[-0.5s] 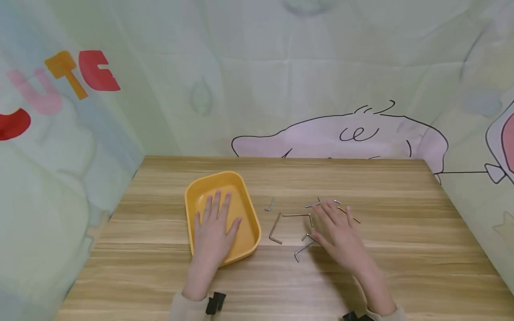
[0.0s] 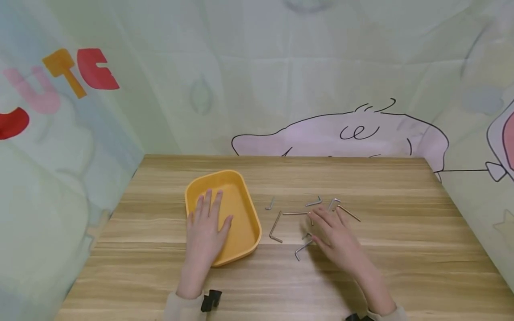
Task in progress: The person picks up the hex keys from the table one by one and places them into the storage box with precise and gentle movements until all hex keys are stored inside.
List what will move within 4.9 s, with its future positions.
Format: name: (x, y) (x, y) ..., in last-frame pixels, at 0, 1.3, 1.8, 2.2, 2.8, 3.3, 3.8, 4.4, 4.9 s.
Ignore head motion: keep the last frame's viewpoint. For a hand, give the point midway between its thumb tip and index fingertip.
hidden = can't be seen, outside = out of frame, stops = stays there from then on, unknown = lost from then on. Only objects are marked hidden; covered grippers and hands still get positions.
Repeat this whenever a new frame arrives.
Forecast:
left hand: (217, 203) (195, 203) (185, 207) (182, 206) stops
right hand: (299, 224) (290, 244) stops

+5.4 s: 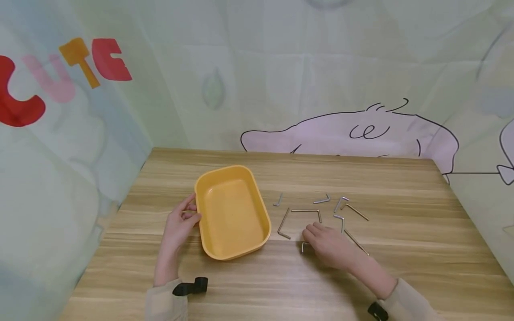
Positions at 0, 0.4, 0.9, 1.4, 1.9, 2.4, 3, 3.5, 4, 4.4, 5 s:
silver hex key: (308, 243) (309, 238) (301, 232) (293, 229) (286, 228) (274, 223) (253, 221) (242, 221) (237, 224) (240, 227) (241, 231)
right hand: (299, 238) (303, 235) (294, 229) (286, 226) (277, 225) (265, 221) (246, 218) (235, 219) (229, 223) stops

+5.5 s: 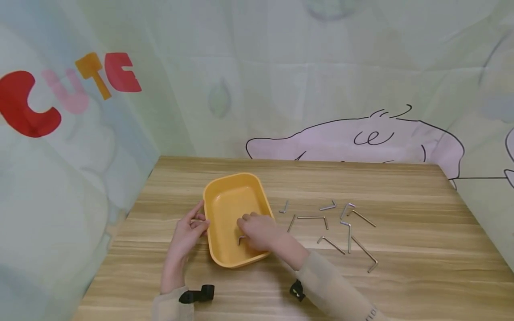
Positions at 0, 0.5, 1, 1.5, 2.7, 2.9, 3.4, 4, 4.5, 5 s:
right hand: (235, 232) (251, 229) (262, 238) (273, 244) (314, 238) stops

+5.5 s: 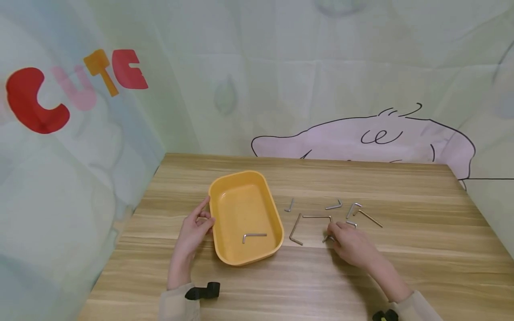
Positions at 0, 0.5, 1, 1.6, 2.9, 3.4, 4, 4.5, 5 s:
bronze-toned hex key: (333, 239) (334, 239) (334, 238) (329, 237) (319, 230) (306, 225) (285, 225) (269, 228) (260, 234)
right hand: (322, 238) (322, 238) (321, 238) (318, 236) (306, 227) (292, 222) (273, 222) (258, 226) (249, 232)

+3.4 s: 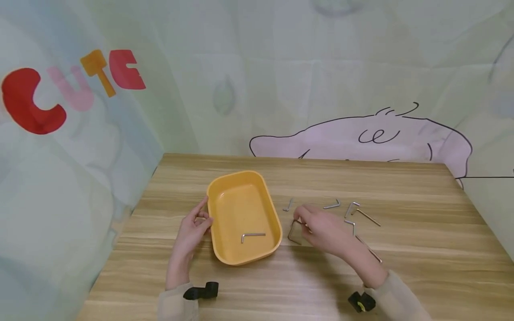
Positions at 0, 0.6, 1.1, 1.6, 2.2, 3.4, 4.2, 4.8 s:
bronze-toned hex key: (304, 225) (284, 224) (268, 228) (259, 233) (253, 238) (254, 242) stops
right hand: (290, 222) (270, 222) (256, 226) (247, 232) (243, 236) (243, 240) (241, 231) (242, 228)

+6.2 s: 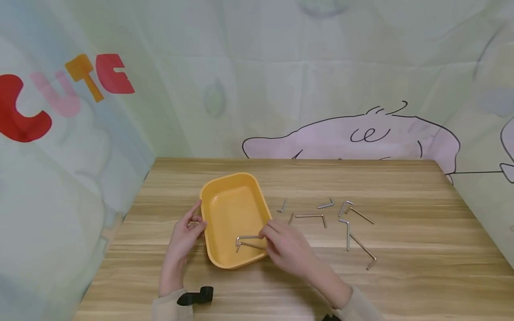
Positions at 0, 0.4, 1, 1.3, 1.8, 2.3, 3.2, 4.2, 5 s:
right hand: (255, 237) (263, 243) (278, 246) (285, 247) (295, 251) (302, 253) (323, 251) (342, 252) (353, 247)

